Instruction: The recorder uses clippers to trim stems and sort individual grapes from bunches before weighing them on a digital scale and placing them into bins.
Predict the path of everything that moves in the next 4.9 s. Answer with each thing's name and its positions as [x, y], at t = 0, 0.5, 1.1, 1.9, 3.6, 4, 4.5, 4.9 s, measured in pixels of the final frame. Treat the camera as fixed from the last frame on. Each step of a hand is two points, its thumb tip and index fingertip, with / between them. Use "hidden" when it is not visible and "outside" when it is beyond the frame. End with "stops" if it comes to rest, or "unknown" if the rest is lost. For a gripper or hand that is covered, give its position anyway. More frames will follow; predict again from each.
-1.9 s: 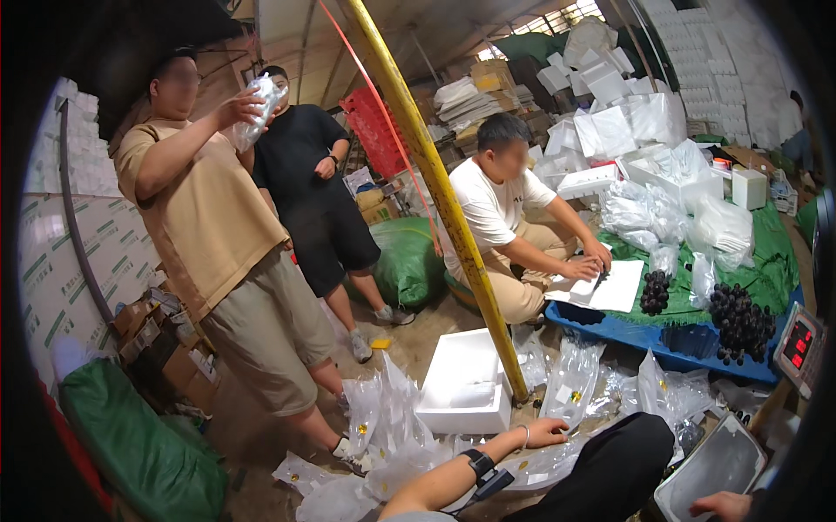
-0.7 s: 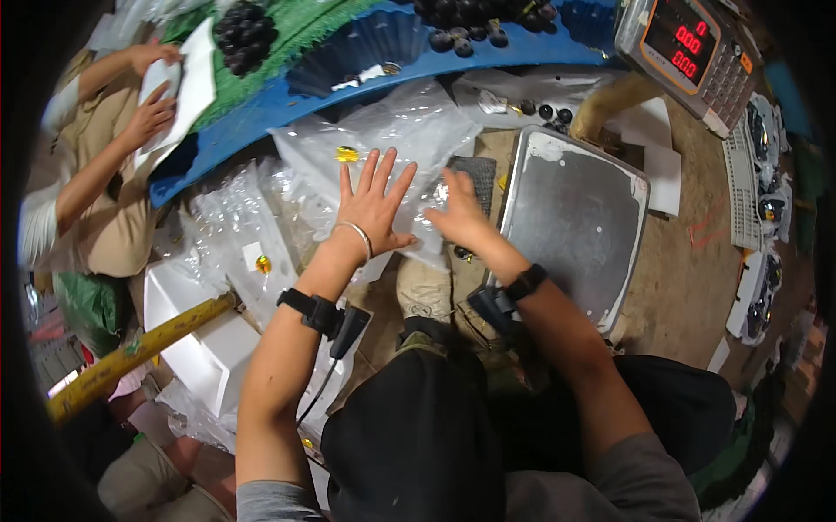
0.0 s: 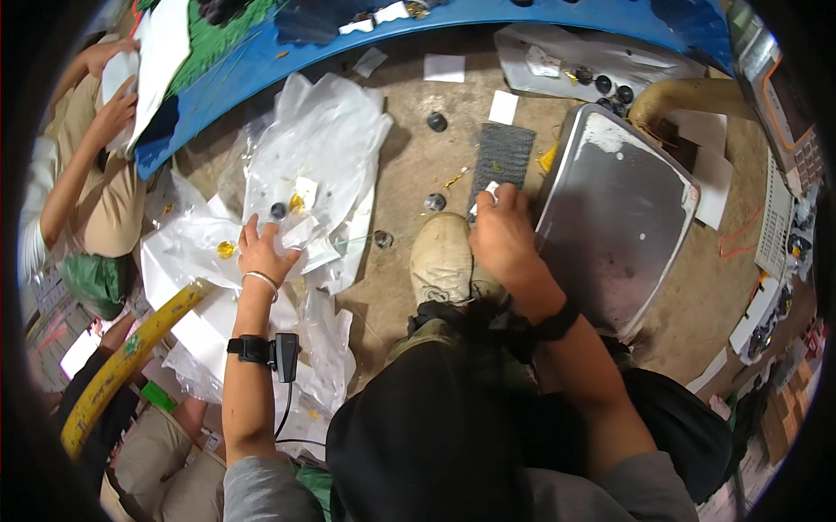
clear plastic bag with white liner and gold sticker: [313, 163] [310, 179] [310, 179] [310, 179] [288, 265] [283, 262] [318, 239] [304, 224]
loose dark grape: [278, 210] [278, 210] [272, 210] [409, 240] hidden hidden hidden hidden
loose dark grape: [436, 123] [436, 123] [436, 123] [451, 132] [581, 57] hidden hidden hidden
left hand: [296, 253]/[281, 227] [325, 327]/[307, 291] [292, 212]/[276, 204] [419, 248]/[412, 222] [346, 274]/[337, 237] [344, 264]/[336, 225] [359, 273]/[338, 244] [303, 255]/[301, 249]
right hand: [479, 220]/[484, 199] [491, 226]/[485, 217] [456, 200]/[438, 177] [450, 146]/[440, 121] [563, 53]/[574, 48] [584, 71]/[574, 51] [372, 229]/[377, 210] [534, 88]/[553, 64]

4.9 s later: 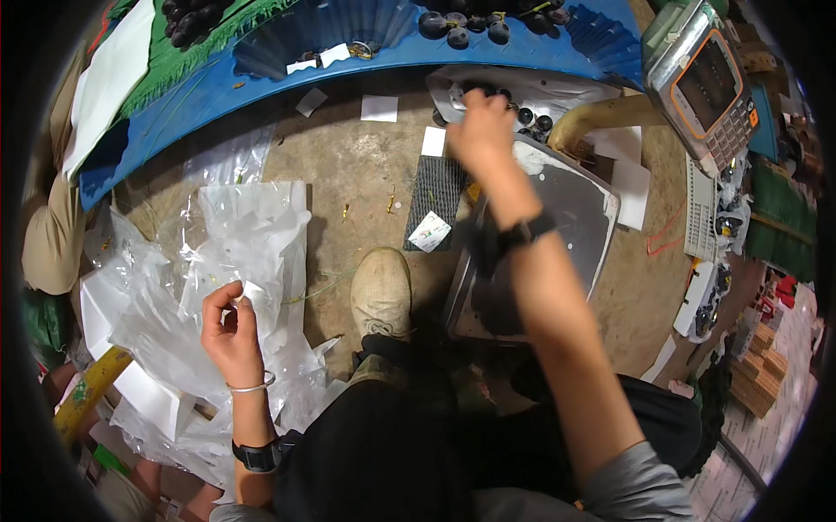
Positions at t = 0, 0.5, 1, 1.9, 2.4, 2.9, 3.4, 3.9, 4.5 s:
clear plastic bag with white liner and gold sticker: [242, 268] [233, 251] [238, 248] [258, 262] [252, 250] [262, 248] [266, 245] [256, 251] [255, 254]
handful of dark grapes: [481, 94] [464, 92] [482, 85] [258, 252] stops
small clump of dark grapes: [534, 125] [534, 125] [534, 125] [534, 125] [534, 125] [534, 125] [534, 125] [529, 109] [455, 123]
left hand: [244, 297]/[241, 291] [250, 294]/[237, 261] [257, 296]/[235, 253] [259, 312]/[220, 269] [258, 304]/[220, 257] [257, 295]/[219, 254] [265, 305]/[225, 256] [245, 313]/[205, 269] [251, 311]/[211, 262]
right hand: [455, 125]/[473, 101] [447, 108]/[472, 91] [462, 99]/[486, 100] [419, 147]/[454, 115] [429, 105]/[453, 95] [383, 83]/[407, 54] [320, 215]/[309, 192] [519, 128]/[527, 93] [480, 122]/[467, 106]

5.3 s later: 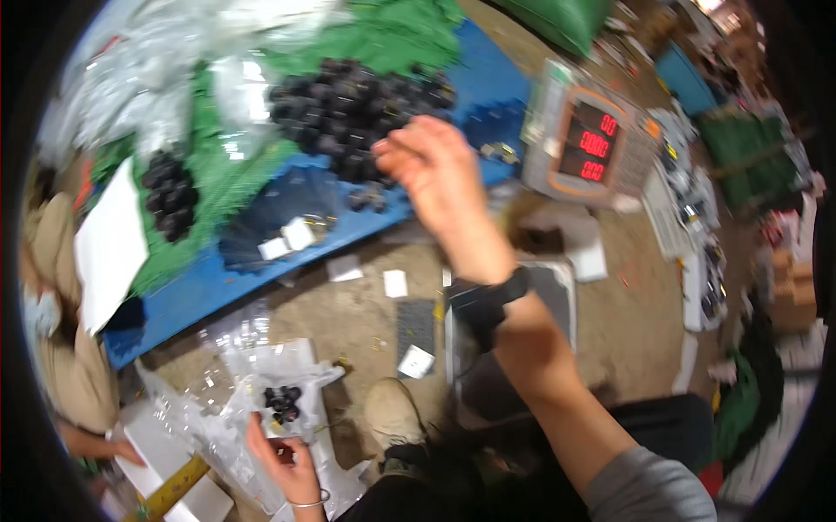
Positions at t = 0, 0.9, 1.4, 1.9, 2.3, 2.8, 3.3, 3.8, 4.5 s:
clear plastic bag with white liner and gold sticker: [281, 402] [286, 402] [254, 456] [227, 521] [302, 486] [265, 471] [269, 466] [262, 488] [243, 491]
left hand: [289, 442]/[253, 414] [300, 441]/[259, 409] [251, 491]/[209, 472] outside outside/[238, 513] outside/[226, 513] [275, 520]/[232, 512] [275, 517]/[232, 507] [266, 519]/[224, 512]
right hand: [420, 124]/[416, 119] [547, 230]/[546, 223] [436, 371]/[433, 364] unknown

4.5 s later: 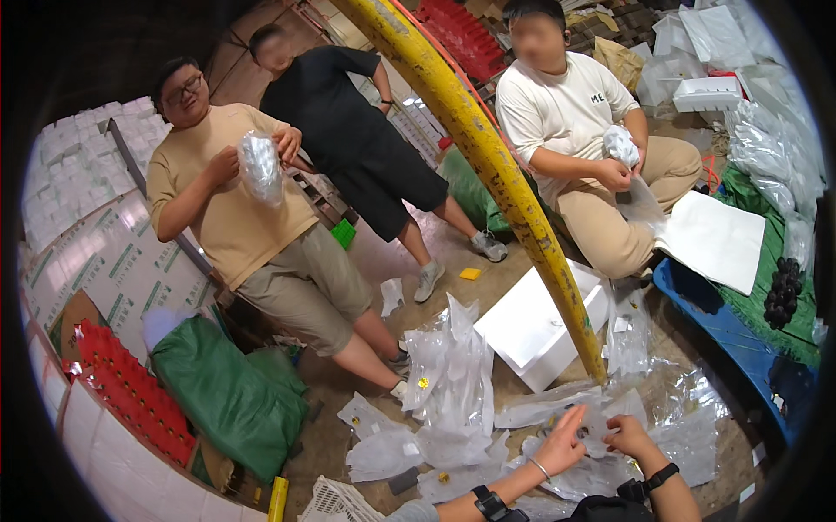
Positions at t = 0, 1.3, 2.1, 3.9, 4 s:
clear plastic bag with white liner and gold sticker: [611, 424] [556, 453] hidden hidden hidden
left hand: [579, 441]/[585, 402] [577, 511]/[602, 489] [582, 499]/[611, 469] unknown
right hand: [606, 439]/[608, 426] outside unknown

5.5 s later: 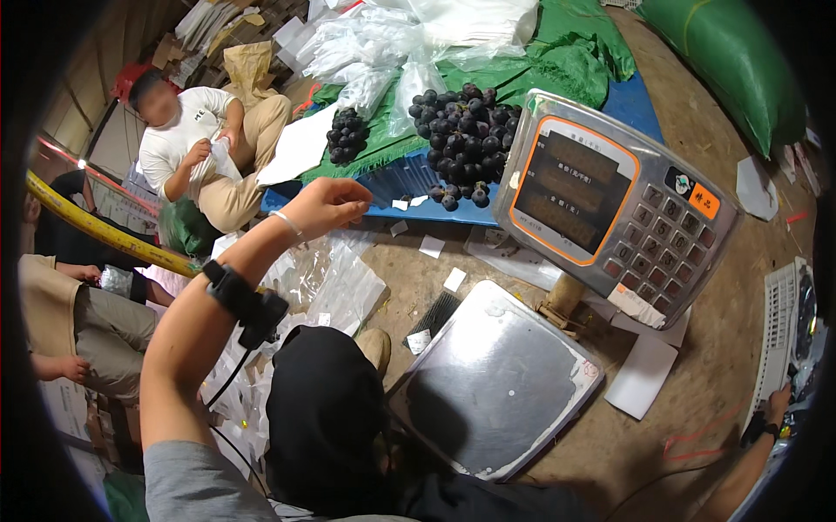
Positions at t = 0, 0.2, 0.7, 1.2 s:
white plastic crate of bagged grapes: [788, 346] [792, 355] [737, 414] [689, 443]
left hand: [366, 209]/[372, 205] [388, 190]/[392, 186] [440, 164]/[440, 159] [454, 170]/[450, 159]
right hand: [790, 398]/[797, 383] [785, 415]/[795, 396] [703, 476]/[723, 460] [634, 507]/[654, 494]

